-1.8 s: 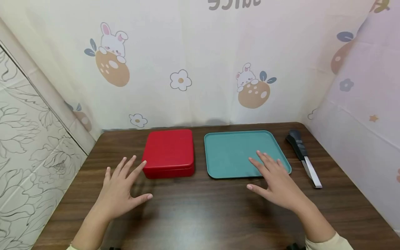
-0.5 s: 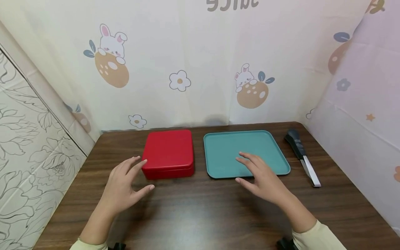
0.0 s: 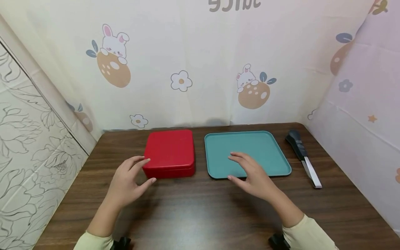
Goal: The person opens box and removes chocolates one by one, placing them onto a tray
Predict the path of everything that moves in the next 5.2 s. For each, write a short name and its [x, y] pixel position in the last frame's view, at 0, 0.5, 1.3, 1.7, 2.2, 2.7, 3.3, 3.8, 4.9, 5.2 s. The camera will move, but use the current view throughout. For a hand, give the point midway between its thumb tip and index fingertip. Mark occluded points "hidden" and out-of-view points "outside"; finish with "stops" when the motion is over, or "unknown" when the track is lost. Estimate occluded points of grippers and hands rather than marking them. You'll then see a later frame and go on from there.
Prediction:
left hand: [158, 170] [160, 171] [162, 167] [163, 166] [167, 166] [166, 166] [165, 166] [165, 163] [161, 159] [159, 159]
right hand: [234, 169] [221, 167] [205, 164] [200, 163] [196, 161] [196, 161] [196, 161] [196, 161] [197, 160] [198, 155]

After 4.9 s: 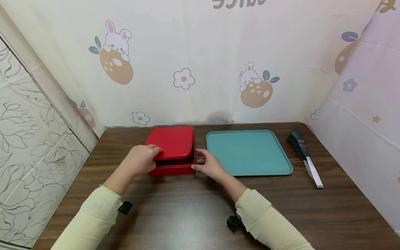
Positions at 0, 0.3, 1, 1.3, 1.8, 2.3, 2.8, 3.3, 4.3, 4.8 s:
red square box lid: [169, 143] [169, 143] [168, 145] [168, 144] [166, 144] [165, 143] [165, 143] [163, 146] [163, 157] [162, 156]
left hand: [163, 157] [161, 157] [157, 159] [156, 159] [156, 159] [154, 160] [144, 159] [139, 159] [141, 174] [138, 172]
right hand: [199, 158] [200, 154] [195, 147] [192, 145] [187, 145] [189, 145] [190, 145] [193, 149] [195, 159] [197, 159]

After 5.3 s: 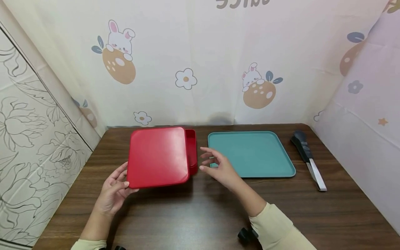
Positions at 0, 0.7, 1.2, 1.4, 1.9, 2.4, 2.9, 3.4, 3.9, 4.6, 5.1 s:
red square box lid: [158, 157] [146, 156] [134, 155] [129, 156] [117, 158] [112, 158] [114, 159] [120, 162] [123, 164] stops
left hand: [134, 173] [121, 173] [108, 173] [104, 173] [91, 175] [85, 173] [88, 171] [95, 171] [104, 173] stops
right hand: [206, 158] [224, 152] [242, 151] [250, 151] [280, 154] [312, 157] [327, 161] [331, 164] [322, 167] stops

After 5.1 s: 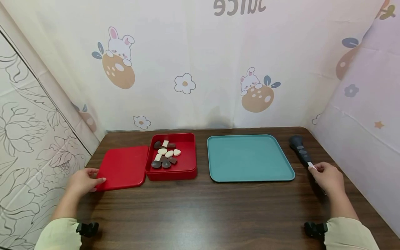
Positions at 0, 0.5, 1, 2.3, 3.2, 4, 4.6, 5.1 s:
black and steel tongs: [308, 161] [305, 158] [299, 152] [258, 146] [234, 151] [220, 150] [213, 152] [202, 154]
left hand: [105, 177] [110, 174] [119, 173] [142, 171] [156, 165] [160, 162] stops
right hand: [322, 170] [321, 166] [314, 161] [275, 155] [253, 158] [238, 155] [229, 155] [220, 154]

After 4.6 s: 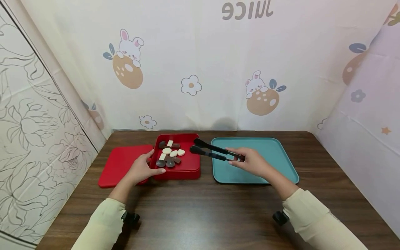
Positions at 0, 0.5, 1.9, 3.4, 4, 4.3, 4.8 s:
black and steel tongs: [217, 152] [207, 153] [194, 154] [204, 148] [215, 143] [222, 141] [231, 142]
brown rectangular chocolate: [177, 160] [177, 160] [175, 159] [180, 151] [192, 143] [197, 140] [207, 140]
right hand: [234, 157] [224, 155] [209, 154] [222, 148] [236, 145] [242, 144] [251, 144]

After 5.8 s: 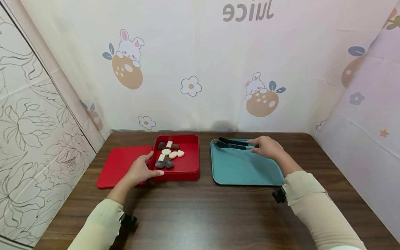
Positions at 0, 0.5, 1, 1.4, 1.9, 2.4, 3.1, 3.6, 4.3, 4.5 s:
black and steel tongs: [238, 144] [237, 145] [238, 146] [238, 146] [235, 143] [228, 143] [214, 148] [202, 151] [189, 156] [188, 156]
right hand: [256, 148] [255, 148] [255, 149] [256, 149] [253, 147] [246, 145] [232, 149] [220, 151] [208, 153] [207, 154]

